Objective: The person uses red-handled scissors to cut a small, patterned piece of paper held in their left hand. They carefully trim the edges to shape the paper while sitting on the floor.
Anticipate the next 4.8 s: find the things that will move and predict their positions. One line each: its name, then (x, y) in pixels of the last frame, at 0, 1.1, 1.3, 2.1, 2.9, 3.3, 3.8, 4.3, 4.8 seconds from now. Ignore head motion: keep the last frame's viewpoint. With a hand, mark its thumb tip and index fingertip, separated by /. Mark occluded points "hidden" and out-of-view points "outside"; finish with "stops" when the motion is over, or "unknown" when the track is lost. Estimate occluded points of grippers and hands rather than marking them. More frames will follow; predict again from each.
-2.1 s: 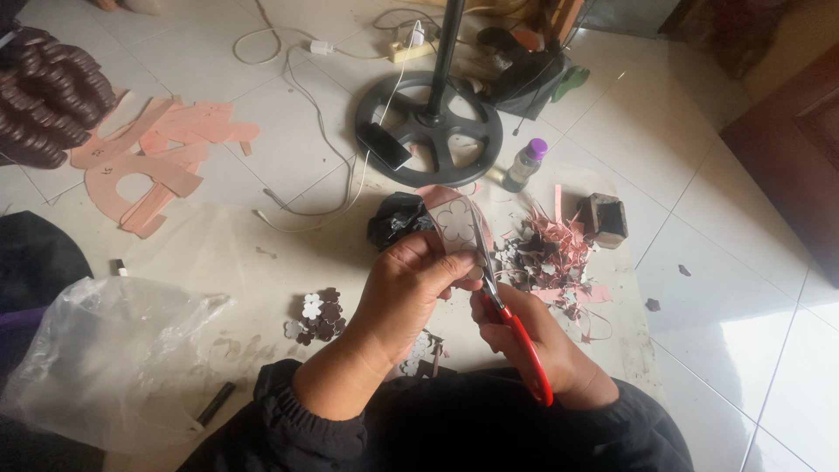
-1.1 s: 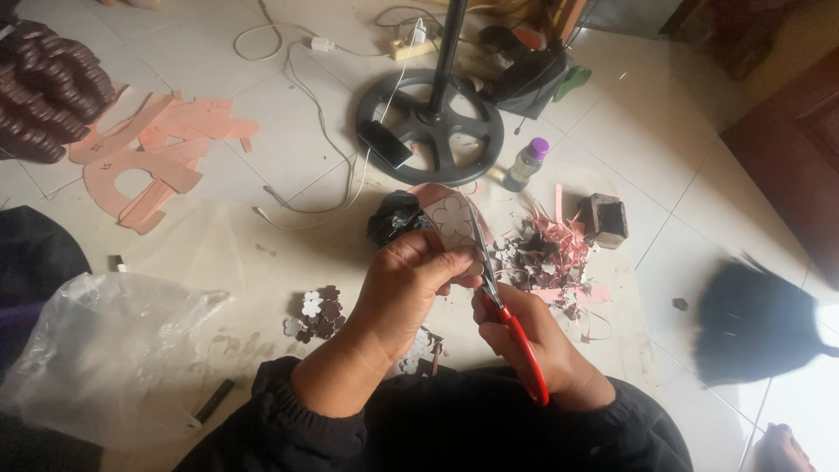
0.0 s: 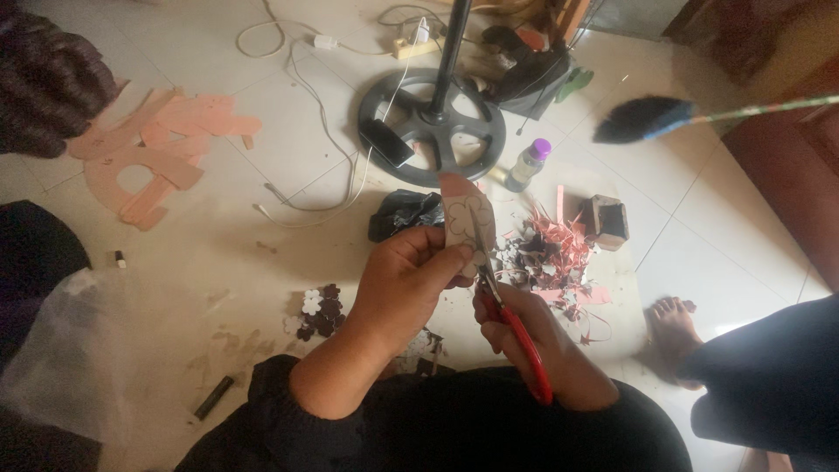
red-handled scissors: (506, 312) (508, 314) (508, 311) (504, 306) (501, 299) stops
small flower-patterned paper piece: (467, 220) (469, 221) (467, 218) (481, 216) (493, 213) (489, 224) (494, 224) (490, 230) (478, 233)
right hand: (487, 332)/(485, 324) (493, 334)/(509, 335) (491, 330)/(501, 330) (486, 327)/(492, 323) (484, 321)/(487, 318) (480, 323)/(485, 321) (485, 320)/(487, 318) (481, 316)/(475, 306) (486, 319)/(489, 318)

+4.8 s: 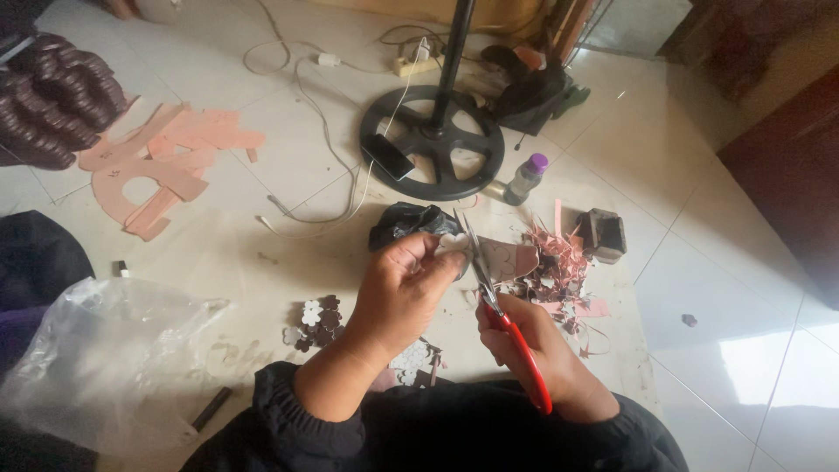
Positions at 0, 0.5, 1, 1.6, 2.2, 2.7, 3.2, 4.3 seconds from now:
small flower-patterned paper piece: (477, 253) (479, 243) (466, 241) (459, 246) (449, 245) stops
right hand: (484, 337)/(488, 335) (482, 336)/(480, 331) (484, 340)/(480, 329) (488, 344)/(485, 335) (490, 349)/(473, 314) (487, 345)/(474, 320) (490, 348)/(484, 335) (480, 341)/(470, 328)

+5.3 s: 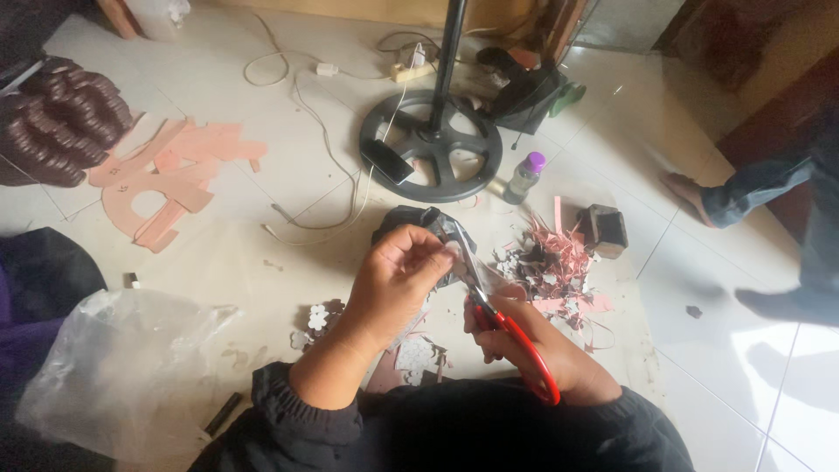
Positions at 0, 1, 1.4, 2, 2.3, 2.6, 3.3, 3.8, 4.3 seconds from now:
red-handled scissors: (497, 319) (500, 324) (508, 320) (506, 317) (508, 320) (510, 319) (508, 321) (515, 316) (517, 317)
small flower-patterned paper piece: (454, 252) (472, 274) stops
left hand: (451, 255)/(445, 252) (458, 275)/(459, 274) (468, 269)/(470, 272) stops
right hand: (481, 341)/(472, 334) (487, 352)/(469, 331) (493, 348)/(483, 336) (492, 346)/(482, 331) (494, 345)/(482, 326) (497, 350)/(477, 327) (494, 345)/(483, 331) (501, 342)/(502, 332) (506, 342)/(512, 333)

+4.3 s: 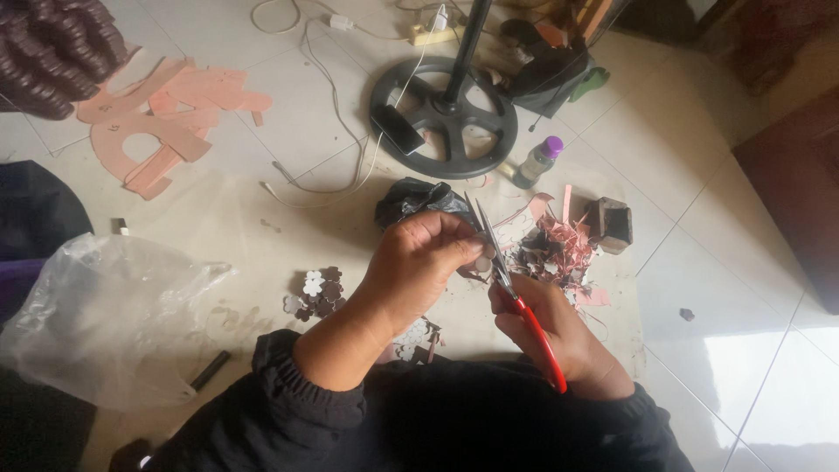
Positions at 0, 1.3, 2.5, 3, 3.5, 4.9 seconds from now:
red-handled scissors: (515, 300) (506, 292) (508, 301) (506, 288) (502, 288) (540, 263)
small flower-patterned paper piece: (481, 253) (476, 229) (468, 236) (467, 222) (466, 217) (479, 270)
left hand: (476, 244)/(479, 245) (472, 227)/(476, 231) (468, 234)/(467, 244) (474, 233)/(483, 230) (473, 229)/(483, 228) (485, 283)/(482, 281)
right hand: (502, 324)/(508, 316) (486, 316)/(487, 309) (490, 323)/(494, 318) (488, 310)/(496, 315) (484, 311)/(485, 314) (507, 276)/(501, 279)

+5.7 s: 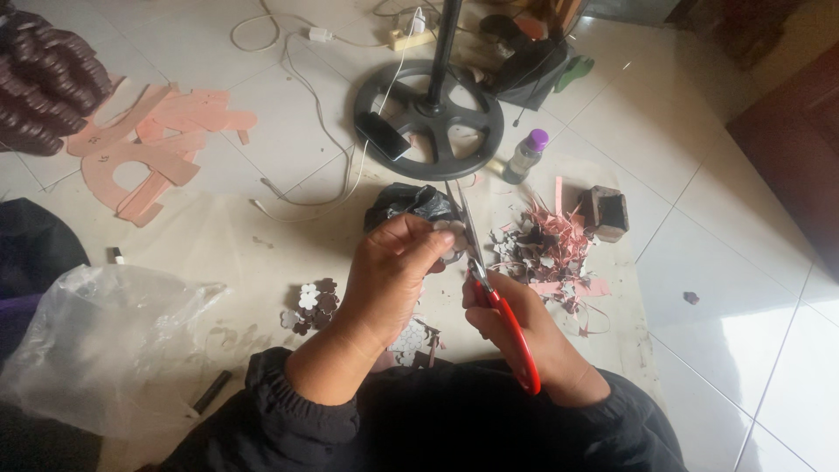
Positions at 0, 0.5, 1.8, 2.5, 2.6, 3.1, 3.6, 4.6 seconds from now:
red-handled scissors: (490, 291) (489, 290) (488, 288) (497, 294) (497, 294) (497, 293) (496, 291) (503, 308)
left hand: (446, 235)/(443, 246) (446, 234)/(442, 249) (445, 233)/(448, 239) (443, 232)/(446, 240) (443, 232)/(446, 240) (443, 232)/(447, 237) (451, 232)/(455, 242) (441, 254)/(442, 256)
right hand: (471, 315)/(473, 312) (472, 312)/(477, 312) (463, 307)/(461, 305) (477, 317)/(485, 308) (478, 315)/(484, 307) (481, 317)/(491, 312) (479, 318)/(480, 315) (490, 334)/(488, 329)

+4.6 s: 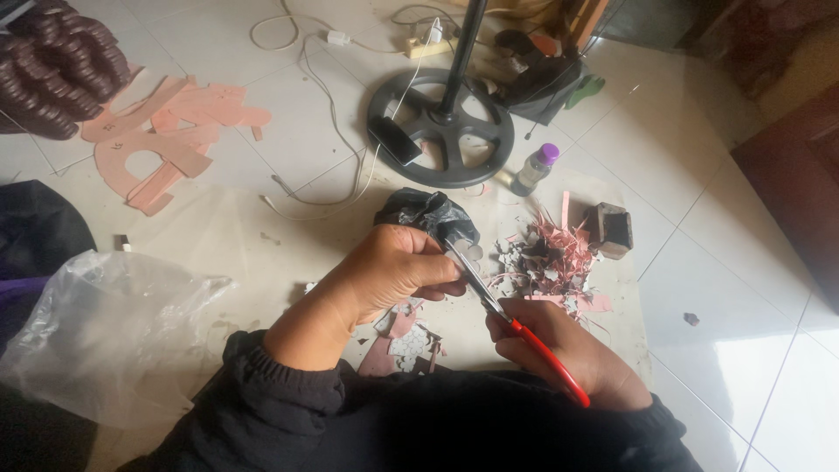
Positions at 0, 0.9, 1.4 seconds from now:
red-handled scissors: (513, 323) (512, 315) (565, 266)
small flower-patterned paper piece: (465, 256) (466, 245) (480, 241)
left hand: (455, 266)/(455, 267) (455, 255)/(454, 261) (477, 255)/(474, 259)
right hand: (498, 349)/(496, 343) (497, 337)/(505, 338) (521, 282)/(528, 283)

